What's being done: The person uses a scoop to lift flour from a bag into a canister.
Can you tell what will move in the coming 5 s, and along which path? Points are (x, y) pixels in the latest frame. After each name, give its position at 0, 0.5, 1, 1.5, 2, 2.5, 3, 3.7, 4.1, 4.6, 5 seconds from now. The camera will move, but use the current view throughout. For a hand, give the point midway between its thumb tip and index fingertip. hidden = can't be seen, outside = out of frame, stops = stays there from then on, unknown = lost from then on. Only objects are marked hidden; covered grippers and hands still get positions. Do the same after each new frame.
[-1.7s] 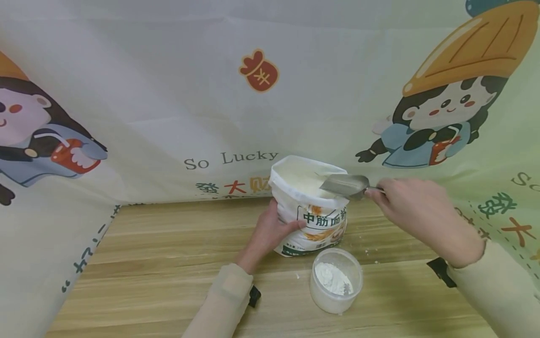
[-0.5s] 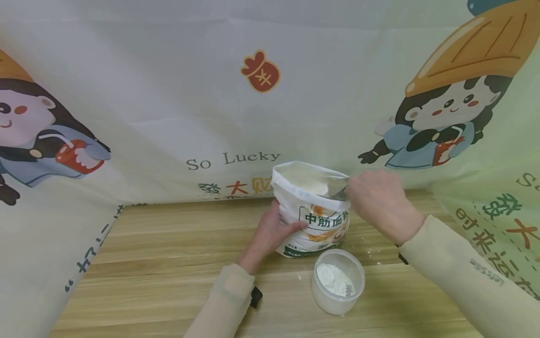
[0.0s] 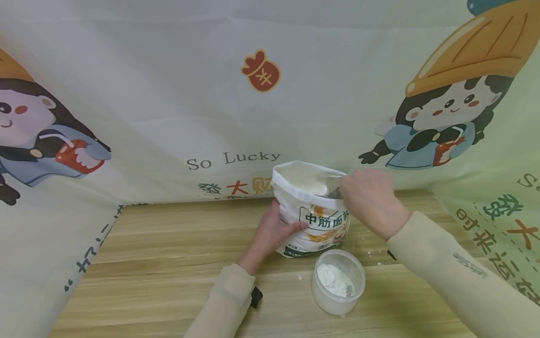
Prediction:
metal flour scoop: (335, 188) (329, 187) (326, 187) (323, 188) (322, 187) (321, 185) (321, 180) (323, 179) (326, 180) (331, 180) (335, 182)
right hand: (344, 193) (336, 190) (330, 189) (328, 192) (326, 193) (322, 192) (326, 190) (332, 192) (336, 193) (340, 192) (342, 194)

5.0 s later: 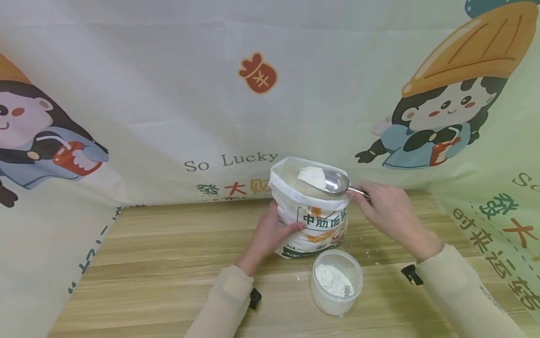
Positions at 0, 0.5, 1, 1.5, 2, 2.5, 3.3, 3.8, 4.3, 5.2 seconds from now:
metal flour scoop: (332, 182) (341, 184) (351, 189) (364, 201) (372, 218) (377, 241) (378, 264) (375, 269) (370, 271) (371, 261)
right hand: (340, 195) (351, 198) (361, 204) (375, 216) (381, 232) (387, 251) (385, 266) (384, 269) (379, 269) (384, 258)

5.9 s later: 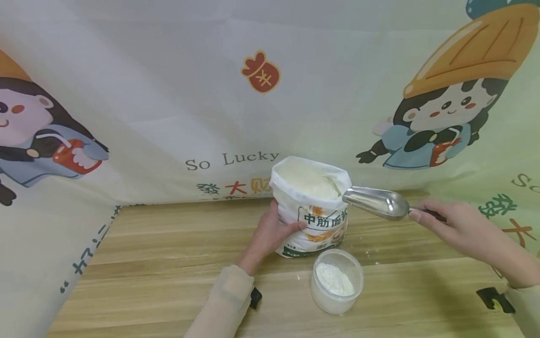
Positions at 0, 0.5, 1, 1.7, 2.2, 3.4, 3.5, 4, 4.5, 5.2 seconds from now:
metal flour scoop: (383, 203) (374, 185) (363, 178) (348, 182) (338, 187) (326, 192) (325, 192) (320, 193) (316, 194) (311, 196)
right hand: (393, 213) (382, 197) (373, 184) (360, 179) (349, 184) (331, 191) (329, 192) (323, 194) (319, 195) (314, 197)

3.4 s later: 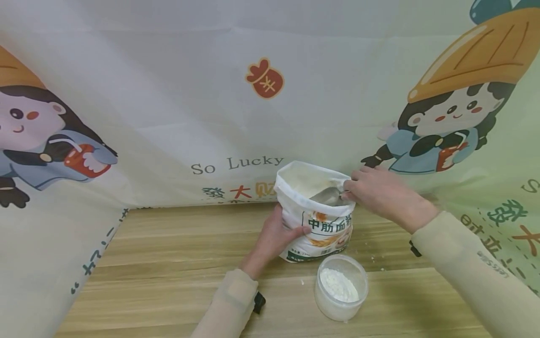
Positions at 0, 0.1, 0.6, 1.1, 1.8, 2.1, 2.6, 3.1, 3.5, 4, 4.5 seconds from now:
metal flour scoop: (330, 196) (329, 196) (324, 197) (320, 198) (315, 200) (315, 200) (321, 196) (328, 192) (328, 194) (329, 193) (333, 191)
right hand: (335, 195) (333, 196) (328, 198) (323, 199) (318, 201) (318, 202) (322, 198) (333, 194) (338, 194) stops

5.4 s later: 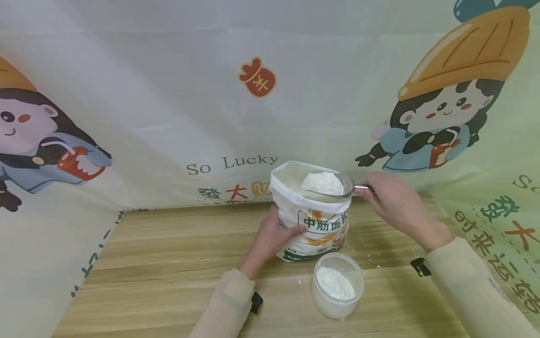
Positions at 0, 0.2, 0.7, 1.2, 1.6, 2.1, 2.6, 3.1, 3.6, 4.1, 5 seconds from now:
metal flour scoop: (336, 186) (339, 186) (346, 187) (356, 194) (362, 205) (368, 225) (369, 246) (371, 260) (370, 265) stops
right hand: (346, 189) (350, 190) (358, 194) (367, 201) (372, 210) (377, 229) (378, 247) (377, 258) (377, 260) (376, 259) (373, 257)

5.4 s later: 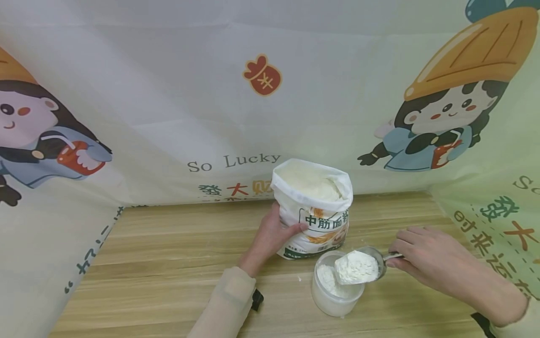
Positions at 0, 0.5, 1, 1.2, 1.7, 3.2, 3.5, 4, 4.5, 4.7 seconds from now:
metal flour scoop: (368, 265) (366, 264) (366, 263) (365, 262) (367, 261) (377, 199) (370, 196) (363, 190) (355, 189) (353, 189)
right hand: (376, 256) (373, 254) (375, 253) (374, 251) (375, 251) (394, 211) (387, 205) (375, 196) (368, 193) (363, 192)

